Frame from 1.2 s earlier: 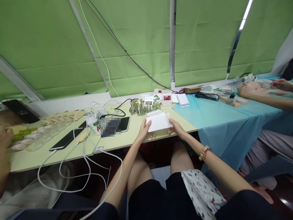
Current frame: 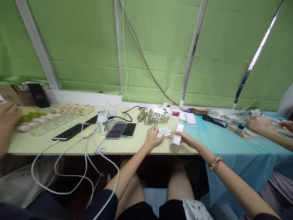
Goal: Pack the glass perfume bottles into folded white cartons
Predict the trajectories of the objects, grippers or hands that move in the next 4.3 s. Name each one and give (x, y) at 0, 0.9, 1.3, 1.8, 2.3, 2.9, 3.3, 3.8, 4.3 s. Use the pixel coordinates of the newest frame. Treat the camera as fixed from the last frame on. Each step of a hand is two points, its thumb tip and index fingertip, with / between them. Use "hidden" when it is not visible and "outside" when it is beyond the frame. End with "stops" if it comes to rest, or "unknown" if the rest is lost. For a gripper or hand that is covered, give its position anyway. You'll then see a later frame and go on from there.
white printed perfume carton: (164, 132) (158, 133) (155, 133) (156, 128) (157, 132) (158, 133) stops
plain white cardboard liner: (178, 134) (170, 133) (159, 121) (163, 112) (160, 117) (163, 116) (161, 113) (161, 115) (166, 112)
left hand: (163, 135)/(160, 132) (156, 129)/(156, 129) (150, 127)/(147, 121) (155, 131)/(148, 120) (158, 129)/(153, 121) (159, 130)/(154, 124) stops
right hand: (174, 131)/(173, 131) (171, 125)/(165, 127) (158, 118)/(166, 111) (162, 107)/(170, 102) (156, 114)/(168, 104) (157, 115)/(173, 104) (154, 114)/(170, 101) (154, 118)/(168, 102) (159, 113)/(173, 100)

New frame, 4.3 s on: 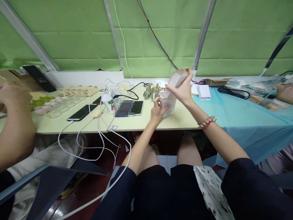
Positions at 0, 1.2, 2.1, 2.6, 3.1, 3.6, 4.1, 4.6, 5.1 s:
plain white cardboard liner: (175, 82) (171, 87) (168, 92) (166, 94) (169, 100) (168, 98) (168, 97) hidden hidden
left hand: (168, 106)/(160, 99) (169, 106)/(162, 98) (164, 103)/(159, 93) (162, 103)/(156, 93) (166, 105)/(160, 96) (162, 102)/(160, 95) (162, 102)/(162, 98) (161, 101)/(160, 100) (163, 101)/(163, 97)
right hand: (166, 85)/(184, 66) (164, 90)/(180, 72) (164, 101)/(177, 84) (165, 104)/(176, 85) (167, 110)/(175, 95) (165, 109)/(176, 94) (165, 109)/(172, 100) (166, 109)/(172, 99) (171, 104)/(174, 96)

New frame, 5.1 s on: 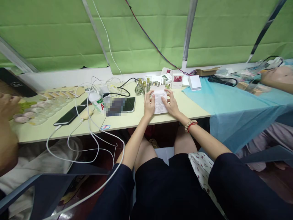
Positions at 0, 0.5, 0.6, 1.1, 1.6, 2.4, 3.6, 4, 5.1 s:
white printed perfume carton: (160, 102) (160, 102) (159, 101) (155, 99) (153, 96) (145, 93) (147, 93) (145, 94) (143, 104)
left hand: (154, 95)/(154, 92) (153, 96)/(154, 93) (152, 97)/(154, 95) (149, 96)/(149, 93) (156, 96)/(142, 89) (151, 98)/(146, 96) (152, 97)/(147, 94) (148, 96)/(144, 95) unknown
right hand: (162, 98)/(164, 89) (159, 102)/(164, 92) (159, 104)/(164, 94) (157, 102)/(164, 87) (163, 104)/(162, 102) stops

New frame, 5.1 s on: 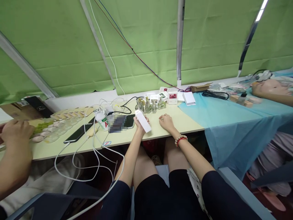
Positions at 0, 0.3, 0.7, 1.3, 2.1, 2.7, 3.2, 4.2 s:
white printed perfume carton: (142, 120) (142, 122) (141, 121) (140, 120) (140, 121) (141, 123) (149, 121) (150, 114)
right hand: (161, 120)/(159, 119) (161, 120)/(159, 119) (161, 120)/(159, 119) (155, 117)/(158, 113) (158, 114)/(163, 109) (159, 109)/(166, 102) (160, 108)/(162, 108) unknown

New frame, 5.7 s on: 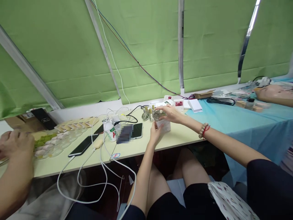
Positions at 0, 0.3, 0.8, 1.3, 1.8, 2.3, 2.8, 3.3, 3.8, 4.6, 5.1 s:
left hand: (163, 123)/(160, 121) (163, 123)/(161, 120) (161, 122)/(159, 119) (159, 121)/(153, 115) (157, 121)/(156, 116) (161, 122)/(159, 117) (159, 122)/(155, 116) (159, 122)/(157, 116) (158, 122)/(155, 116) (159, 121)/(160, 119) (161, 122)/(162, 119)
right hand: (160, 116)/(154, 110) (163, 117)/(157, 111) (166, 116)/(164, 118) (165, 116)/(163, 112) (166, 112)/(162, 113) (163, 115)/(160, 113) (168, 116)/(162, 115) (168, 114)/(165, 114) (169, 115)/(164, 117) (167, 117)/(168, 117) (165, 112)/(164, 108)

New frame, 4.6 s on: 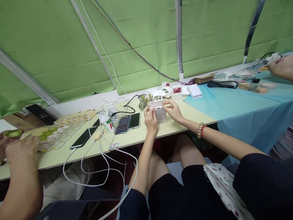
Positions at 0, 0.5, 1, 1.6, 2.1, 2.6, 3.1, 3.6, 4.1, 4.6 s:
white printed perfume carton: (159, 113) (160, 113) (160, 115) (160, 115) (162, 114) (163, 114) (177, 102) (185, 99) (179, 101) (183, 98)
left hand: (154, 111)/(155, 108) (157, 111)/(157, 108) (161, 112)/(157, 109) (157, 111)/(155, 107) (157, 110)/(156, 104) unknown
right hand: (163, 106)/(163, 106) (160, 100)/(159, 97) (161, 106)/(157, 106) (161, 110)/(157, 108) (160, 119)/(160, 108) (163, 127)/(160, 110) (171, 111)/(182, 100) (177, 105)/(190, 99) (175, 109)/(181, 103) (184, 105)/(189, 99)

